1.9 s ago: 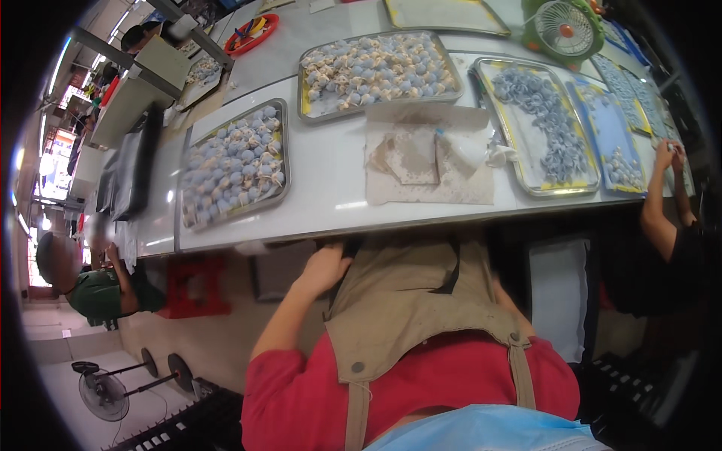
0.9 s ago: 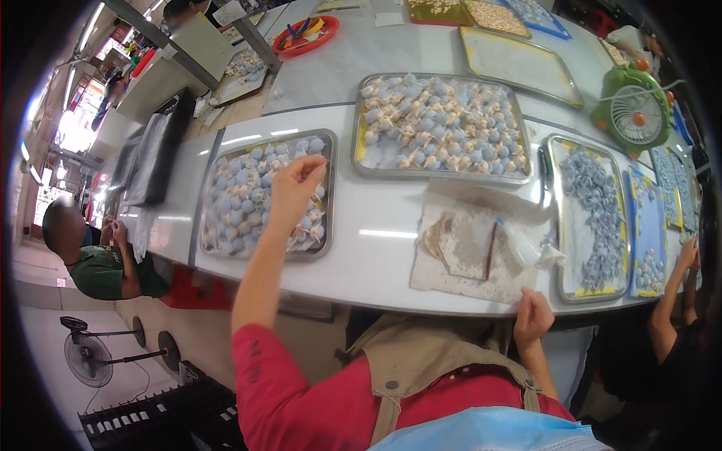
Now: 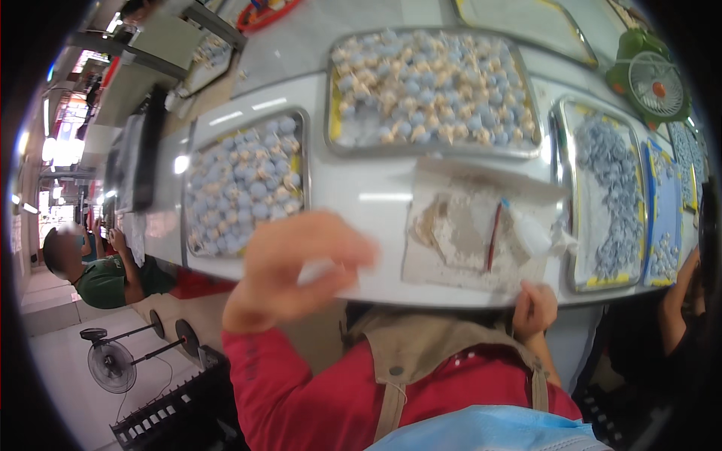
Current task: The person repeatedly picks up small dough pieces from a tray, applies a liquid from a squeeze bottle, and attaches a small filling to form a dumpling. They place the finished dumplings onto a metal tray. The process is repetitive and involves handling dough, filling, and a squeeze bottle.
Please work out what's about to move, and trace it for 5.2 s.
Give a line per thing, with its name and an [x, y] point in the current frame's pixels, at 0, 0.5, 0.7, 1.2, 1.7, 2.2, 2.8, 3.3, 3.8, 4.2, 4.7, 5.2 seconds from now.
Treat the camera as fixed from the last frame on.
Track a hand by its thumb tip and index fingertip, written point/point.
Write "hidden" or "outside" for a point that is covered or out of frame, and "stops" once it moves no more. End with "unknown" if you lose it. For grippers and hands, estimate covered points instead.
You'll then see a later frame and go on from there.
small blue and cream figurine piece: [243, 74] [243, 74] [243, 74] [243, 74] [251, 67] [249, 72] [468, 246] [482, 289] [484, 289] [485, 295] stops
small white wiping cloth: [563, 242] [563, 242] [563, 242] [563, 242] [563, 242] [558, 269] [527, 261] [485, 271] [480, 275] [474, 283] [477, 284] [473, 279]
left hand: [355, 264]/[367, 248] [394, 320]/[410, 318] [348, 217]/[356, 201] [244, 87]/[233, 61] [252, 76]/[245, 50] [253, 83]/[242, 53] [442, 252]/[445, 180] [459, 280]/[474, 220] [460, 283]/[468, 216] [460, 286]/[473, 231] [459, 288]/[474, 232] [451, 292]/[453, 222]
right hand: [528, 290]/[528, 282] [527, 289]/[529, 282] [527, 289]/[529, 282] [532, 288]/[531, 280] [529, 288]/[527, 279] [544, 284]/[546, 277] [530, 269]/[535, 259] [480, 276]/[477, 255] [488, 280]/[481, 265] [483, 275]/[478, 268] [480, 290]/[480, 281] [486, 264]/[478, 264]

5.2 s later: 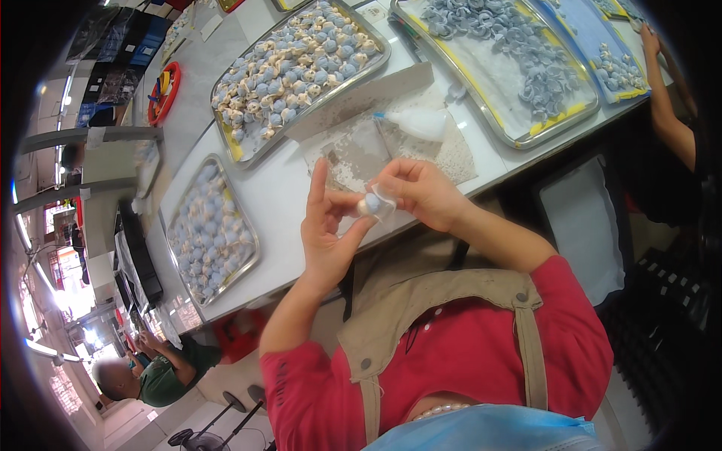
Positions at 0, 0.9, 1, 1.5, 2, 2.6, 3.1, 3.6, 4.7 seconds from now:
small blue and cream figurine piece: [370, 204] [377, 209] [380, 209] [384, 205] [380, 200] [355, 181] [168, 156] [185, 148] [176, 154]
left hand: [370, 220]/[320, 162] [380, 222]/[327, 181] [380, 223]/[323, 179] [382, 218]/[333, 174] [377, 216]/[325, 176] [353, 196]/[297, 154] [173, 153]/[144, 153] [179, 149]/[163, 147] [331, 193]/[318, 172]
right hand: [383, 177]/[380, 182] [385, 198]/[387, 193] [386, 193]/[389, 188] [389, 182]/[391, 179] [393, 179]/[389, 176] [394, 155]/[397, 149] [435, 33]/[430, 29] [488, 70]/[480, 62] [437, 124]/[439, 102]

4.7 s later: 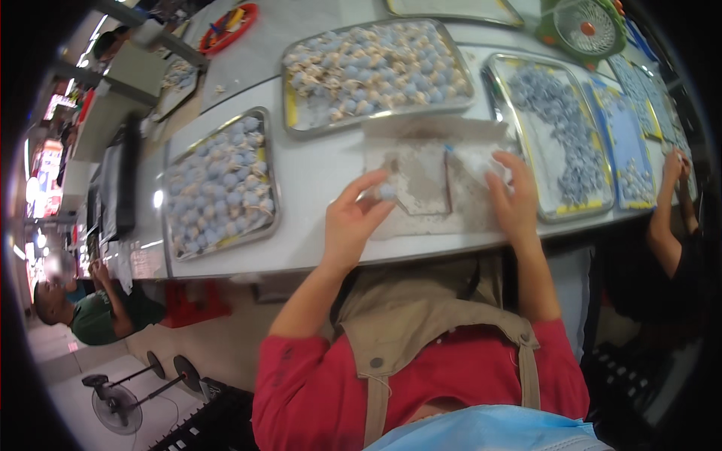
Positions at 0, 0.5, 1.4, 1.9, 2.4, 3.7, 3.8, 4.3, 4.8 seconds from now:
translucent squeeze bottle with blue nozzle: [483, 166] [490, 184] [500, 251] [487, 259] [485, 255] [489, 187] [477, 175] [476, 161] [476, 161]
small blue and cream figurine piece: [384, 192] [409, 234] [424, 248] [423, 252] [422, 251] [421, 242] [417, 243] [435, 238] [457, 240]
small blue shell piece: hidden hidden hidden hidden hidden hidden hidden [563, 185] [559, 154]
left hand: [385, 197]/[379, 173] [416, 244]/[415, 219] [432, 260]/[424, 234] [432, 266]/[423, 240] [431, 265]/[422, 238] [421, 251]/[414, 229] [419, 254]/[411, 230] [438, 249]/[430, 227] [460, 251]/[455, 228]
right hand: [494, 177]/[502, 159] [486, 196]/[497, 179] [493, 258]/[511, 237] [473, 268]/[495, 247] [471, 263]/[493, 244] [494, 186]/[497, 182] [482, 173]/[490, 167] [566, 190]/[565, 179] [559, 160]/[561, 143]

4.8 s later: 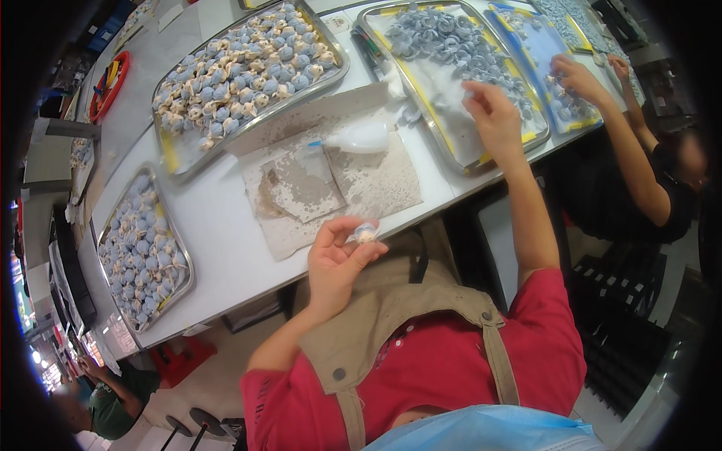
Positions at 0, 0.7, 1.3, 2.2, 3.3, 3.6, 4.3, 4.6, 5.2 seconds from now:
small blue and cream figurine piece: [364, 233] [352, 238] [346, 234] [346, 232] [349, 242] [350, 247] [359, 264] [361, 265] [354, 263]
small blue shell piece: [467, 96] [372, 238] [403, 202] [376, 204] [352, 239] [351, 246] [359, 265] [361, 266] [354, 263]
left hand: [370, 245]/[360, 221] [346, 245]/[346, 222] [342, 242]/[341, 222] [345, 241]/[340, 221] [358, 256]/[346, 222] [359, 260]/[348, 230] [359, 282]/[358, 250] [360, 278]/[360, 255] [347, 267]/[333, 212]
right hand: [469, 102]/[467, 83] [373, 249]/[374, 228] [392, 214]/[407, 206] [391, 217]/[393, 197] [370, 248]/[367, 238] [371, 256]/[367, 242] [365, 277]/[346, 248] [365, 281]/[349, 251] [361, 277]/[350, 252]

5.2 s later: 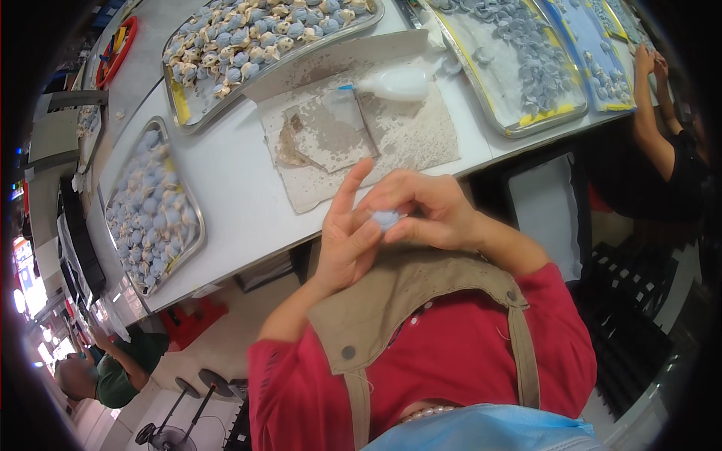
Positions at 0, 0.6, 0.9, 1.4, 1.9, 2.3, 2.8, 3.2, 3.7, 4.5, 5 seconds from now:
small blue and cream figurine piece: [120, 114] [120, 114] [120, 114] [120, 112] [121, 110] [129, 135] [152, 140] [165, 137] [126, 129] [96, 129] hidden
small blue and cream figurine piece: [385, 220] [223, 195] [128, 208] hidden hidden hidden hidden hidden hidden hidden hidden
small blue shell piece: [385, 220] [223, 195] [128, 208] hidden hidden hidden hidden hidden hidden hidden hidden
left hand: [378, 224]/[362, 164] [232, 198]/[214, 185] [134, 198]/[123, 198] [135, 106]/[120, 111] [130, 110]/[121, 98] [138, 140]/[124, 124] [163, 150]/[148, 125] [173, 148]/[165, 125] [132, 128]/[126, 120] [97, 132]/[92, 130] [145, 126]/[152, 124]
right hand: [392, 237]/[382, 208] [402, 172]/[399, 147] [438, 144]/[433, 136] [439, 142]/[433, 138] [435, 147]/[430, 140] [433, 149]/[429, 140] [430, 148]/[428, 141] [431, 151]/[429, 144] [433, 150]/[428, 142] [445, 146]/[439, 139] [430, 145]/[426, 139]

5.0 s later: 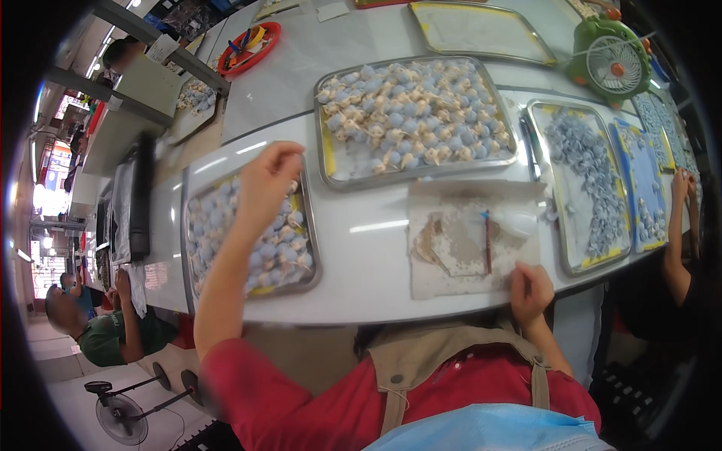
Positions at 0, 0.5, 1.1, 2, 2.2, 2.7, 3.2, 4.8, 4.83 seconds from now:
translucent squeeze bottle with blue nozzle: [514, 223] [514, 223] [515, 233] [521, 324] [518, 324] [523, 318] [519, 315] [520, 233] [520, 233]
small blue and cream figurine piece: hidden [368, 153] [462, 295] [460, 308] [460, 309] [460, 306] [459, 306] [484, 297] [483, 298]
left hand: [297, 155]/[301, 157] [369, 159]/[372, 148] [458, 305]/[460, 278] [465, 322]/[458, 294] [466, 322]/[458, 295] [465, 316]/[456, 293] [463, 317]/[456, 294] [486, 313]/[484, 283] [485, 314]/[484, 283]
right hand: [520, 269]/[520, 265] [532, 260]/[534, 252] [513, 242]/[524, 222] [506, 327]/[529, 308] [504, 327]/[527, 308] [511, 319]/[531, 304] [509, 315]/[528, 300] [495, 312]/[496, 303] [495, 312]/[497, 301]

